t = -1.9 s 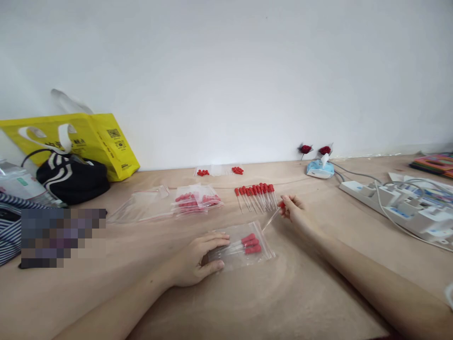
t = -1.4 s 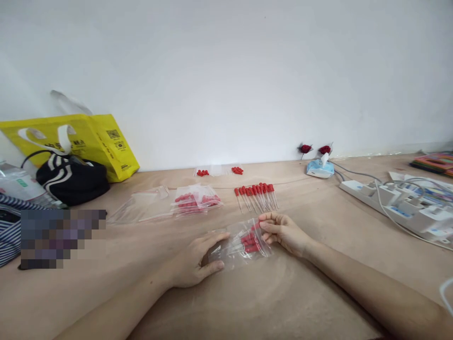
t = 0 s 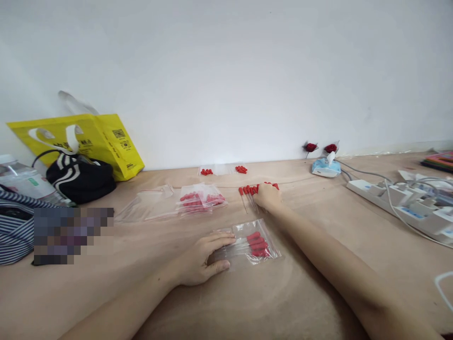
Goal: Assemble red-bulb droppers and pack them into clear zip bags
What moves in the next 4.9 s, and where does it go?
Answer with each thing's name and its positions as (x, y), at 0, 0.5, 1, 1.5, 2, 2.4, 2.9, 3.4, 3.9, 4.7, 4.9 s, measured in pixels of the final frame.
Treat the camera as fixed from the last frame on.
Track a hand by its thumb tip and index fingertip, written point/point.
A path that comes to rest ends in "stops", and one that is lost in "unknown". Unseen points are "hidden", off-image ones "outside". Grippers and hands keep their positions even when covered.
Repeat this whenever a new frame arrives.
clear zip bag: (246, 244) (248, 244) (248, 242) (248, 241) (246, 241) (246, 241) (239, 248) (228, 248) (219, 195) stops
red-bulb dropper: (258, 195) (281, 208) (279, 210) (255, 228) (242, 234) (240, 234) hidden hidden hidden hidden hidden
left hand: (229, 265)/(238, 242) (230, 264)/(239, 242) (229, 263)/(236, 233) (229, 263)/(236, 233) (227, 263)/(236, 232) (227, 261)/(236, 237) (230, 245)/(232, 223) (244, 231)/(246, 219) (222, 196)/(229, 194) (158, 206)/(156, 211) (153, 206)/(149, 209)
right hand: (256, 194)/(256, 193) (277, 203)/(283, 187) (282, 202)/(287, 202) (263, 224)/(267, 220) (252, 225)/(255, 230) (259, 218)/(263, 224) (252, 228)/(260, 229) (257, 222)/(260, 219) (264, 216)/(267, 211) (264, 219)/(266, 212) (264, 220)/(266, 212)

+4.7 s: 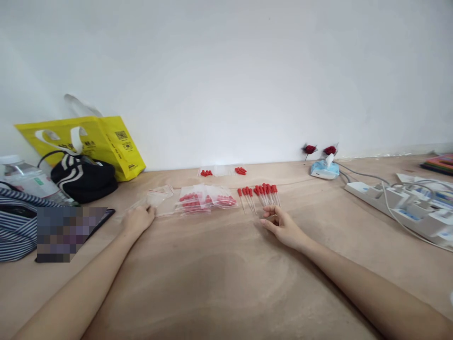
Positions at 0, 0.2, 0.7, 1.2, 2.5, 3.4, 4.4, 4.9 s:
clear zip bag: (147, 205) (148, 202) (219, 236) (225, 239) (234, 239) (234, 239) (239, 238) (240, 238)
red-bulb dropper: (260, 198) (260, 198) (260, 198) (259, 195) (261, 216) (247, 226) (242, 239) (238, 233)
left hand: (157, 206)/(155, 211) (153, 206)/(149, 209) (216, 247)/(223, 245) (216, 264)/(229, 239) (221, 258)/(230, 237) (220, 261)/(229, 234) (219, 257)/(228, 237) (219, 256)/(229, 236)
right hand: (261, 220)/(263, 213) (261, 221)/(263, 213) (266, 218)/(266, 219) (257, 194)/(261, 192) (261, 213)/(266, 214) (261, 223)/(260, 218) (255, 235)/(253, 234) (260, 201)/(260, 201)

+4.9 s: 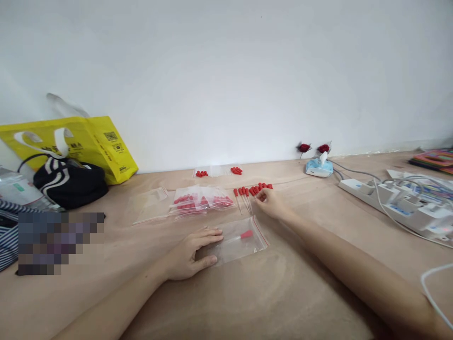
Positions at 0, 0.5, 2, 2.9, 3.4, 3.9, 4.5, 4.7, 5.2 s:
red-bulb dropper: (250, 199) (250, 197) (250, 233) (237, 236) (237, 236) (237, 236) (237, 236) hidden hidden
red-bulb dropper: (246, 199) (246, 199) (246, 199) (246, 199) (244, 196) (268, 205) (260, 220) (249, 231) (251, 235)
left hand: (216, 259)/(226, 238) (216, 260)/(225, 240) (214, 260)/(222, 231) (217, 260)/(227, 236) (215, 262)/(225, 242) (215, 261)/(220, 247) (214, 261)/(220, 233) stops
right hand: (257, 201)/(257, 201) (249, 199)/(247, 196) (256, 239)/(258, 232) (255, 214)/(255, 221) (245, 199)/(245, 192) (266, 199)/(276, 177) (265, 211)/(270, 209) (258, 224)/(261, 221) (259, 238)/(264, 235)

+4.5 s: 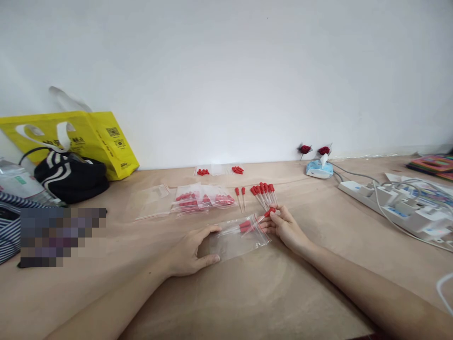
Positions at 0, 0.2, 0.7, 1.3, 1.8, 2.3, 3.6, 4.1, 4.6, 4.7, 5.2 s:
red-bulb dropper: (262, 218) (252, 228) (253, 233) (239, 235) (239, 237) (239, 237) hidden hidden hidden hidden hidden
red-bulb dropper: (243, 198) (243, 198) (243, 198) (243, 198) (246, 195) (258, 195) (244, 243) stops
red-bulb dropper: (239, 199) (239, 199) (239, 199) (239, 199) (239, 199) (239, 199) (239, 199) (239, 199) (250, 194) (262, 199) (274, 218)
left hand: (216, 258)/(222, 230) (216, 257)/(222, 229) (218, 257)/(223, 231) (220, 259)/(225, 232) (218, 258)/(226, 235) (217, 263)/(227, 248) (220, 261)/(227, 235) (220, 267)/(228, 237) (219, 263)/(229, 237) (221, 263)/(229, 237) (221, 251)/(230, 233)
right hand: (267, 210)/(271, 208) (260, 222)/(262, 219) (260, 236)/(265, 233) (256, 229)/(257, 237) (245, 194)/(246, 190) (255, 191)/(256, 178) (257, 245)/(255, 244) (250, 201)/(249, 198) (248, 190)/(247, 179) (262, 192)/(262, 179) (277, 214)/(279, 208)

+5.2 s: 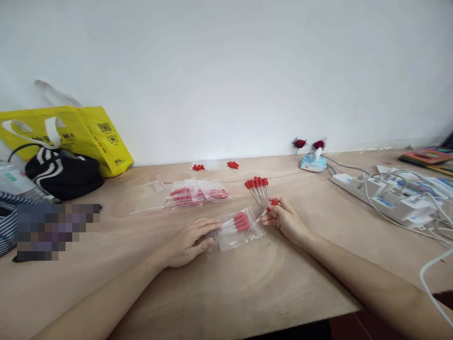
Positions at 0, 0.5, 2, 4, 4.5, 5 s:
clear zip bag: (236, 230) (234, 230) (232, 231) (229, 189) stops
red-bulb dropper: (265, 211) (246, 229) (234, 237) hidden hidden hidden
left hand: (214, 243)/(223, 227) (217, 249)/(223, 226) (212, 249)/(222, 228) (164, 196)/(170, 189) (162, 196)/(164, 192) (152, 185)/(151, 193)
right hand: (268, 207)/(271, 201) (252, 232)/(258, 226) (252, 238)/(255, 237) (237, 189)/(242, 190) (250, 209)/(256, 205) (247, 210)/(252, 208)

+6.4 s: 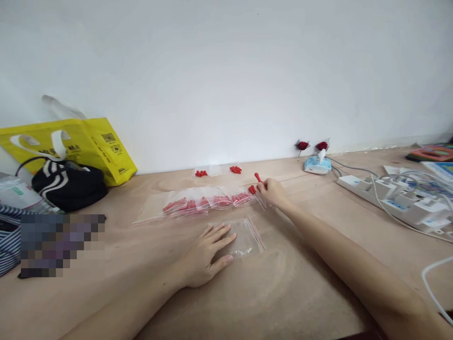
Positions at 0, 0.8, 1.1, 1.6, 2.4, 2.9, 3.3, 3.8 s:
red-bulb dropper: (261, 187) (265, 209) (262, 213) (264, 220) (251, 233) (237, 238) stops
left hand: (231, 258)/(237, 235) (222, 252)/(232, 239) (222, 252)/(232, 239) (223, 253)/(233, 237) (225, 253)/(230, 234) (225, 247)/(234, 233) (224, 242)/(232, 234) (213, 252)/(224, 236)
right hand: (259, 186)/(260, 192) (261, 206)/(269, 204) (261, 209)/(264, 213) (261, 224)/(259, 222) (261, 236)/(255, 231) (248, 236)/(244, 238) (255, 221)/(248, 223) (268, 193)/(271, 191)

